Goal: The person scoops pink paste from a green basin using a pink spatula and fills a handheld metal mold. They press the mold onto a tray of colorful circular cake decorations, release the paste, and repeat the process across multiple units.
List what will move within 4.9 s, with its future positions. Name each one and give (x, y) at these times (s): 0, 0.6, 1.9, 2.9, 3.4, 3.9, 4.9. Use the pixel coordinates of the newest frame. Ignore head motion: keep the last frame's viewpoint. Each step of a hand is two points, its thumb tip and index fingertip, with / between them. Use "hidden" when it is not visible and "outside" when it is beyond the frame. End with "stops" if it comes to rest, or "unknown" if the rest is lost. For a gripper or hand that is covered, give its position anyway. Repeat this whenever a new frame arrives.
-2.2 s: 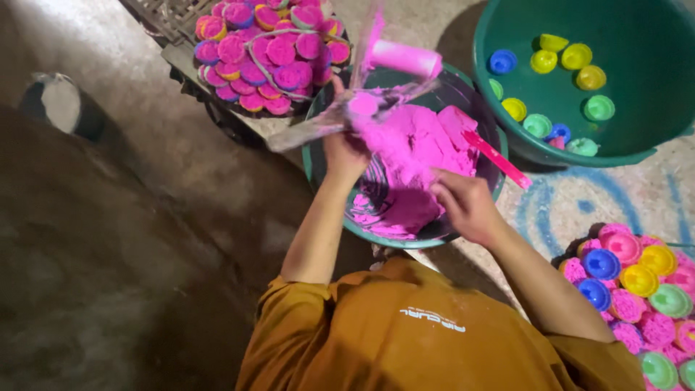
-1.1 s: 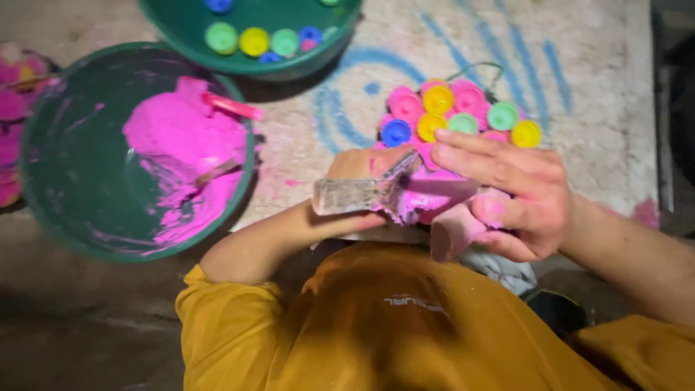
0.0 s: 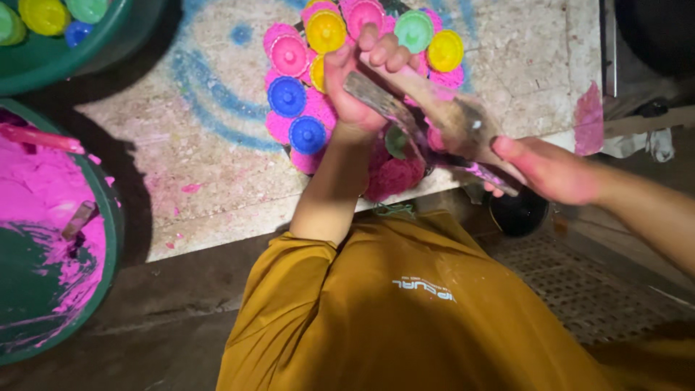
wooden hand press with brass tube: (443, 125) (424, 119) (451, 95) (458, 68) (451, 55) (454, 41) (527, 153)
left hand: (341, 51)/(361, 52) (331, 40)/(348, 47) outside outside outside outside (516, 222)/(541, 190)
right hand: (501, 138)/(486, 183) (467, 141)/(459, 170) (498, 116)/(488, 146) (503, 80)/(491, 129) (491, 64)/(487, 111) (499, 57)/(499, 94) (502, 165)/(471, 208)

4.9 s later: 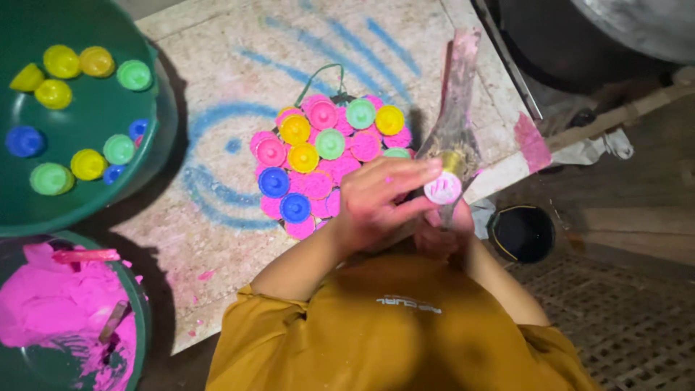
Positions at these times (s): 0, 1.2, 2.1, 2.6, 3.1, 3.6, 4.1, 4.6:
wooden hand press with brass tube: (451, 152) (469, 171) (465, 143) (427, 140) (428, 141) (443, 125) (488, 117) (422, 333)
left hand: (438, 199)/(437, 167) (461, 226)/(469, 205) (375, 71)/(396, 93) (340, 98)/(359, 115) (340, 101)/(359, 117) (388, 120)/(413, 134) (415, 177)/(422, 129) (422, 361)/(442, 321)
right hand: (457, 173)/(436, 212) (467, 194)/(446, 236) (506, 140)/(516, 189) (459, 144)/(479, 164) (459, 142)/(478, 158) (482, 137)/(490, 160) (524, 156)/(509, 164) (483, 307)/(457, 262)

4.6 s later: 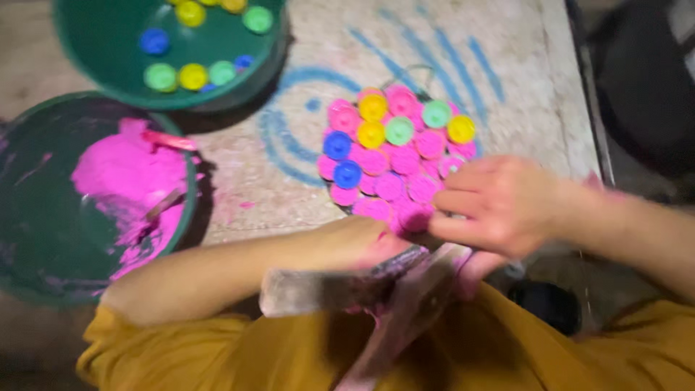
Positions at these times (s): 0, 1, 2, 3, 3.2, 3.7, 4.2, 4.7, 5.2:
wooden hand press with brass tube: (396, 285) (49, 269) (32, 250) (42, 248) (35, 244) (30, 242) outside (1, 244) outside
wooden-handled spreading knife: (163, 206) hidden hidden (108, 223) (104, 232) (92, 232) (76, 207) (19, 242) outside
left hand: (388, 311)/(418, 283) (53, 302)/(65, 290) (63, 243)/(56, 239) (63, 242)/(56, 236) (56, 241)/(49, 234) (45, 240)/(39, 232) outside (36, 238)/(10, 206) outside
right hand: (458, 278)/(448, 232) outside (80, 198)/(77, 189) (132, 214)/(135, 208) (120, 217)/(123, 213) (105, 211)/(114, 207) (94, 173)/(100, 173) (34, 227)/(33, 215) outside

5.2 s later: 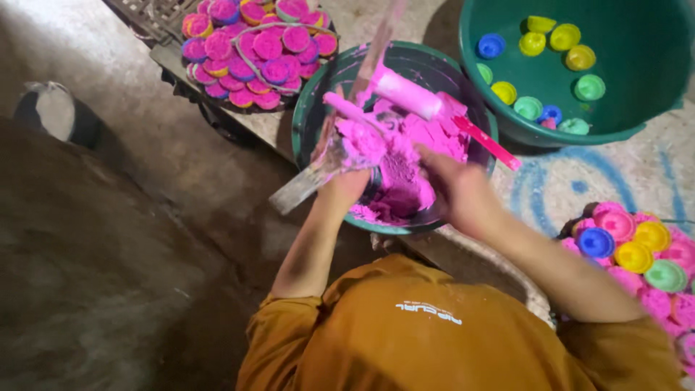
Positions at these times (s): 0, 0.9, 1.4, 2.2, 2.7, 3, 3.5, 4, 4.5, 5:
wooden hand press with brass tube: (350, 133) (390, 134) (360, 152) (341, 114) (338, 93) (383, 111) (646, 300) outside outside outside
wooden-handled spreading knife: (386, 133) (423, 147) (410, 160) (383, 147) (395, 159) (443, 173) (524, 209) (656, 266) stops
left hand: (369, 136)/(339, 98) (384, 143)/(370, 98) (382, 176)/(395, 166) (358, 124)/(323, 84) (353, 113)/(305, 61) (383, 142)/(387, 133) (630, 252)/(624, 260) outside outside (661, 246)/(671, 250)
right hand: (428, 179)/(413, 144) (440, 163)/(446, 166) (485, 181)/(473, 161) (412, 179)/(398, 149) (430, 181)/(418, 161) (457, 182)/(469, 134) outside outside outside outside

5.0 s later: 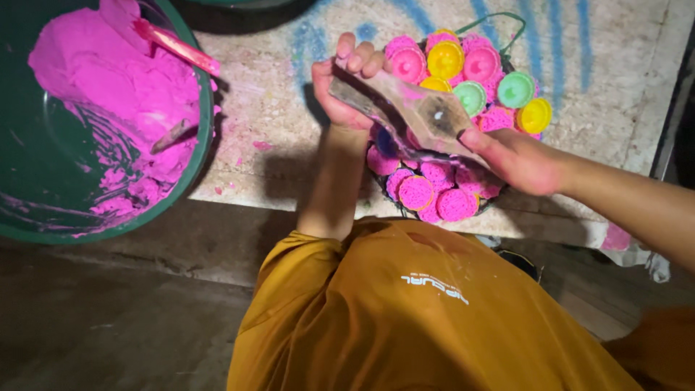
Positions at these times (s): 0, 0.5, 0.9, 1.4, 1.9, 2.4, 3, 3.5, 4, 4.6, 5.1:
wooden hand press with brass tube: (421, 119) (407, 119) (410, 106) (418, 104) (438, 97) (488, 80) (459, 79) (449, 80) (449, 71) (472, 54) (483, 57)
left hand: (328, 60)/(341, 60) (315, 49)/(331, 52) (319, 31)/(338, 34) (329, 17)/(350, 21) (361, 50)/(391, 58) (410, 110)/(402, 51) outside/(399, 9) outside/(395, 10) outside/(395, 1) outside (422, 66)/(427, 58)
right hand: (471, 132)/(471, 161) (449, 137)/(453, 162) (453, 128)/(452, 136) (463, 118)/(476, 153) (487, 120)/(462, 133) (540, 104)/(497, 139) (498, 100)/(498, 127) (484, 100)/(486, 124) (486, 90)/(488, 112) (506, 75)/(506, 96) (520, 84)/(508, 106)

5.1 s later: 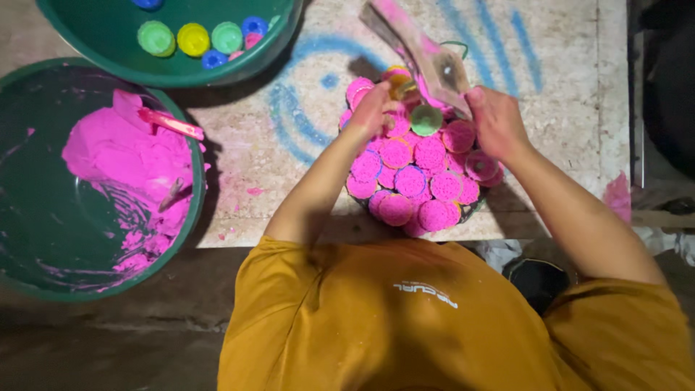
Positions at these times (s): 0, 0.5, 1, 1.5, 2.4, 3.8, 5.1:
wooden hand press with brass tube: (437, 74) (498, 103) (533, 136) (525, 159) (410, 207) outside (28, 316)
left hand: (392, 92)/(397, 84) (383, 133)/(395, 94) (380, 129)/(383, 119) (505, 238)/(524, 181) (422, 128)/(457, 67) outside (71, 292)/(91, 278)
right hand: (472, 91)/(473, 111) (532, 139)/(485, 150) (539, 168)/(496, 188) (505, 203)/(496, 240) (417, 241)/(423, 265) outside/(30, 66) outside

